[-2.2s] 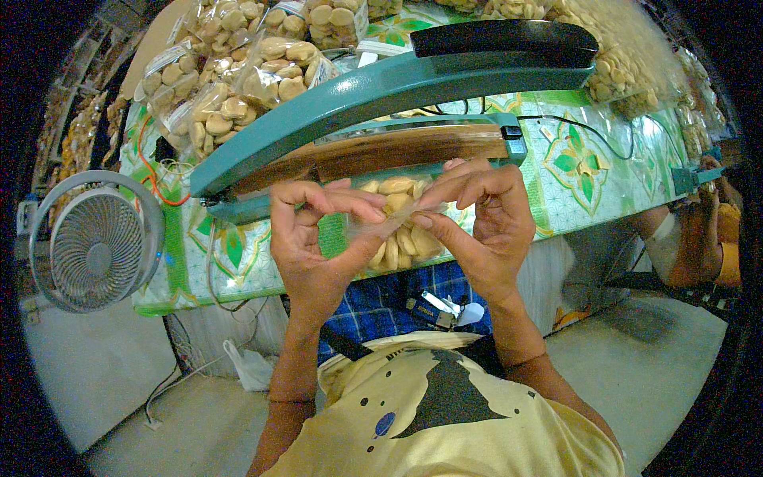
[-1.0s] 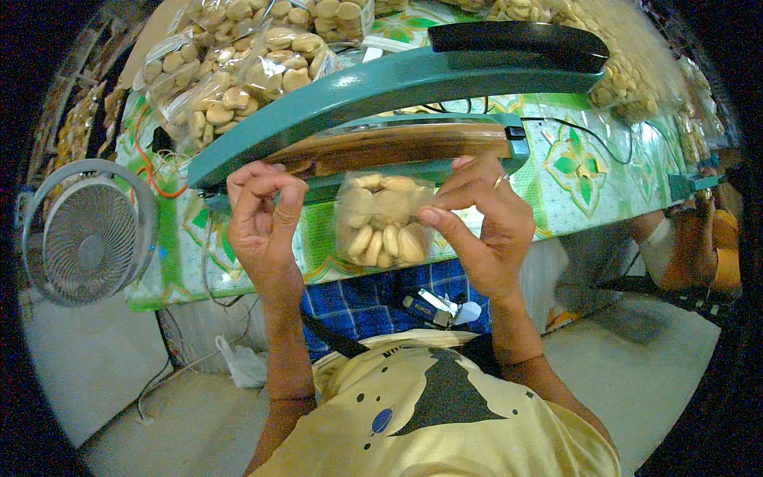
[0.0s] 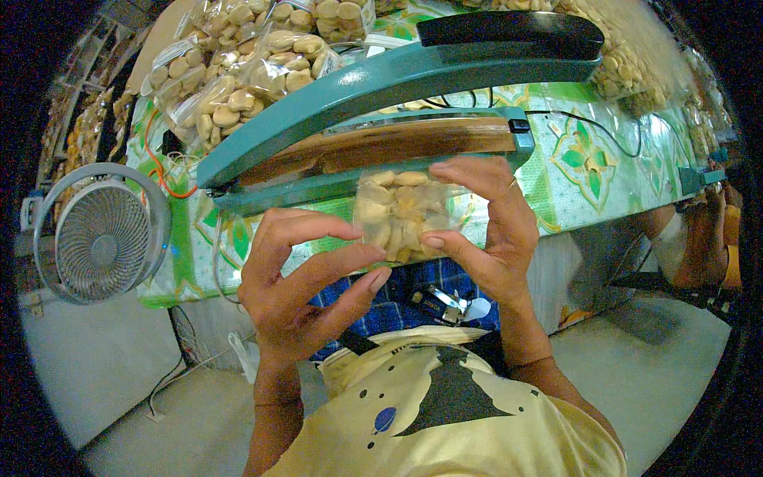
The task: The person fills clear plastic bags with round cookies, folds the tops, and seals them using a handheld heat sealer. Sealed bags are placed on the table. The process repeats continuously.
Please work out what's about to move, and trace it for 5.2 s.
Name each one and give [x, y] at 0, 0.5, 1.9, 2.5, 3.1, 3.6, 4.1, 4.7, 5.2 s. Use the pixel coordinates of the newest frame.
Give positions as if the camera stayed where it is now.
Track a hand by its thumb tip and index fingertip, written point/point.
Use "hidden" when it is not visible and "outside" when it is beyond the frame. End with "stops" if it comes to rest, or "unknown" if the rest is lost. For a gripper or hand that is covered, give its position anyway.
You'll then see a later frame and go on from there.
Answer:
left hand: [376, 269]/[374, 252] [390, 235]/[388, 220] [400, 243]/[375, 200] [368, 243]/[359, 213] [371, 222]/[369, 201] [368, 190]/[343, 166] [362, 173]/[348, 135] [382, 222]/[387, 206] [386, 222]/[384, 205]
right hand: [425, 235]/[443, 173] [421, 243]/[449, 160] [433, 235]/[447, 201] [418, 232]/[423, 214] [426, 217]/[424, 201] [443, 214]/[442, 197] [444, 218]/[445, 203] [437, 220]/[437, 205] [426, 219]/[427, 203]

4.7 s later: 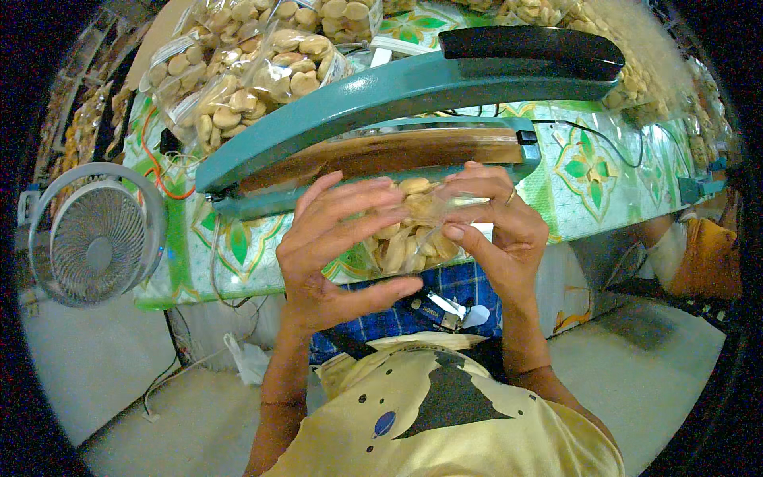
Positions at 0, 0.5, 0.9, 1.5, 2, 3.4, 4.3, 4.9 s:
clear labeled bag of round cookies: [411, 229] [410, 228] [411, 225] [403, 226] [404, 229] [424, 235] [428, 231] [423, 228]
teal heat sealer with black handle: [396, 125] [396, 125] [396, 125] [396, 125] [396, 125] [396, 125] [380, 148] [380, 156]
left hand: [387, 233]/[393, 218] [391, 233]/[390, 216] [391, 227]/[383, 209] [376, 227]/[368, 210] [381, 230]/[383, 210] [384, 222]/[434, 213] [359, 214]/[430, 194] [359, 195]/[429, 177]
right hand: [442, 233]/[444, 218] [433, 231]/[434, 216] [435, 220]/[467, 196] [431, 221]/[438, 212] [428, 226]/[416, 210] [431, 149]/[425, 125] [462, 80]/[456, 95] [460, 95]/[448, 111]

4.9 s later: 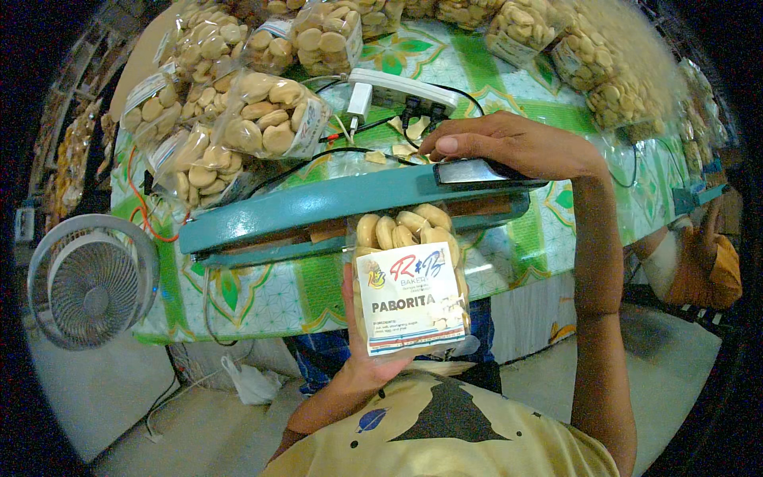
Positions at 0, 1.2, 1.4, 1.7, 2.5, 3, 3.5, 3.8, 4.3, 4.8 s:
clear labeled bag of round cookies: [408, 280] [408, 282] [408, 282] [412, 281] [414, 284] [407, 275] [403, 305] [402, 323] [371, 317] [380, 311]
teal heat sealer with black handle: [361, 209] [364, 210] [363, 211] [351, 213] [351, 212] [355, 210] [365, 175] stops
left hand: [342, 249]/[413, 226] [349, 248]/[411, 234] [352, 254]/[411, 242] [367, 263]/[420, 254] [353, 261]/[410, 252] [338, 253]/[413, 228] [337, 263]/[418, 244] [348, 301]/[414, 278] [380, 336]/[366, 281] [371, 302]/[364, 294]
right hand: [443, 149]/[433, 155] [438, 152]/[436, 156] [440, 152]/[435, 155] [444, 154]/[436, 161] [449, 154]/[440, 160] [455, 132]/[452, 122] [437, 257]/[421, 246] [410, 279]/[402, 261] [392, 316]/[386, 299] [417, 298]/[416, 288]

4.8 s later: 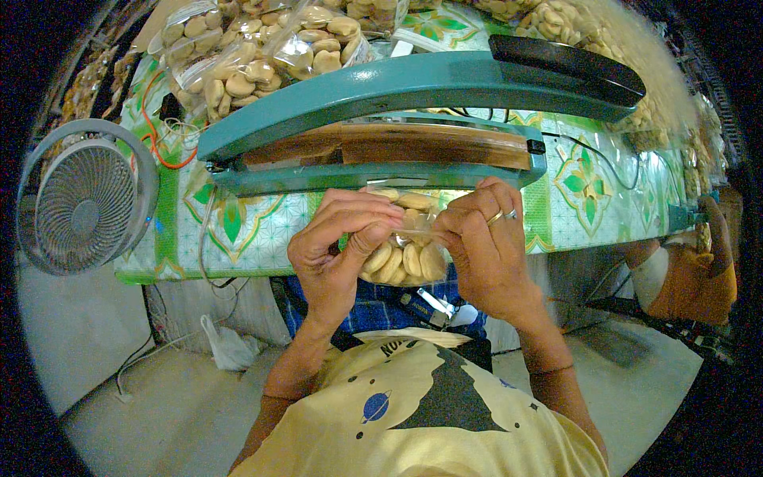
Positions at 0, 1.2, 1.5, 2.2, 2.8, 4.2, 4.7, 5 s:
clear labeled bag of round cookies: [403, 241] [392, 228] [395, 230] [399, 230] [398, 223] [410, 232] [404, 224] [420, 283]
left hand: [395, 231]/[390, 220] [376, 239]/[366, 218] [385, 242]/[379, 220] [396, 251]/[389, 231] [384, 243]/[377, 223] [397, 238]/[387, 216] [385, 210]/[394, 200] [384, 290]/[390, 219]
right hand: [440, 234]/[443, 220] [439, 227]/[417, 213] [429, 252]/[415, 224] [438, 251]/[438, 237] [489, 197]/[509, 153] [425, 242]/[429, 203] [426, 227]/[414, 200] [454, 268]/[446, 247]

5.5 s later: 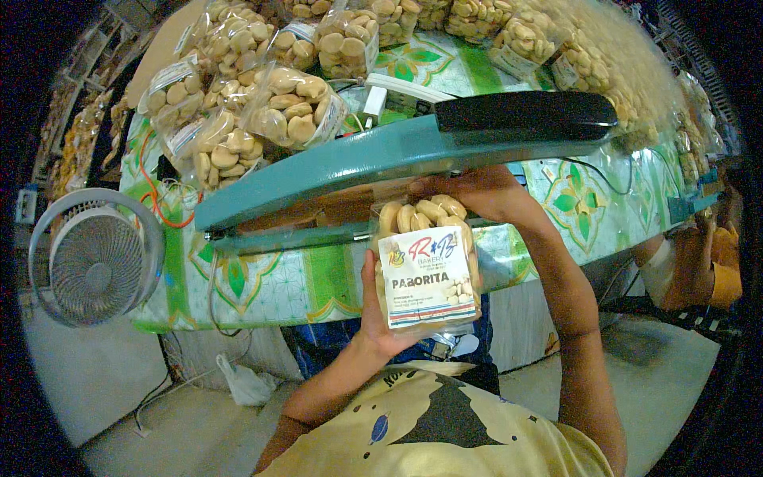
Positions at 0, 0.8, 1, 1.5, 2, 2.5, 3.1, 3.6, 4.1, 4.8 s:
teal heat sealer with black handle: [391, 173] [391, 173] [391, 173] [372, 199] [369, 200] [373, 200] [374, 203] [375, 203] [374, 204] [361, 204]
left hand: [356, 248]/[447, 238] [364, 248]/[434, 234] [363, 247]/[434, 234] [364, 243]/[435, 225] [373, 235]/[434, 225] [361, 235]/[443, 221] [357, 245]/[430, 225] [356, 244]/[427, 221] [353, 249]/[430, 231] [363, 248]/[446, 235]
right hand: [419, 191]/[416, 179] [465, 84]/[447, 83] [487, 49]/[487, 69] [425, 155]/[413, 152] [411, 171]/[414, 176] [416, 151]/[406, 156] [389, 143]/[400, 139] [445, 141]/[465, 154] [442, 157]/[449, 166] [445, 151]/[451, 168]

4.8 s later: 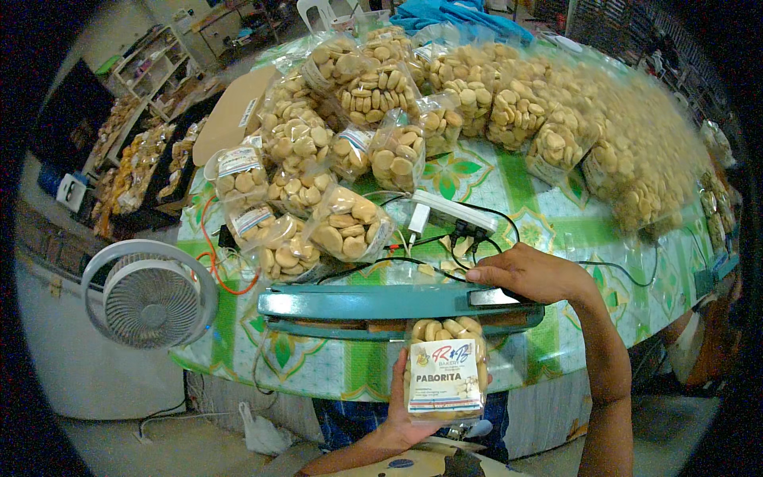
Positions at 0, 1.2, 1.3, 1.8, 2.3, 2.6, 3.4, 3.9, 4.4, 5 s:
clear labeled bag of round cookies: [445, 370] [444, 364] [444, 363] [440, 393] [429, 413] [419, 392] [432, 386] [268, 199] [265, 187] [265, 187]
teal heat sealer with black handle: [399, 310] [403, 302] [406, 301] [415, 281] stops
clear labeled bag of round cookies: [556, 147] [556, 147] [556, 147] [556, 147] [556, 147] [556, 147] [556, 147] [556, 147] [558, 145] [675, 172]
left hand: [397, 346]/[469, 341] [394, 337]/[460, 331] [392, 339]/[463, 335] [386, 353]/[457, 353] [391, 406]/[440, 347] [422, 383]/[418, 375] [429, 425]/[404, 346] [259, 234]/[227, 186] [257, 234]/[248, 204] [276, 305]/[252, 272]
right hand: [472, 276]/[479, 284] [494, 250]/[501, 244] [507, 261]/[506, 250] [462, 352]/[457, 342] [456, 400]/[453, 390] [436, 395]/[433, 381] [466, 376]/[459, 362] [591, 311]/[578, 317] [580, 138]/[579, 133] unknown

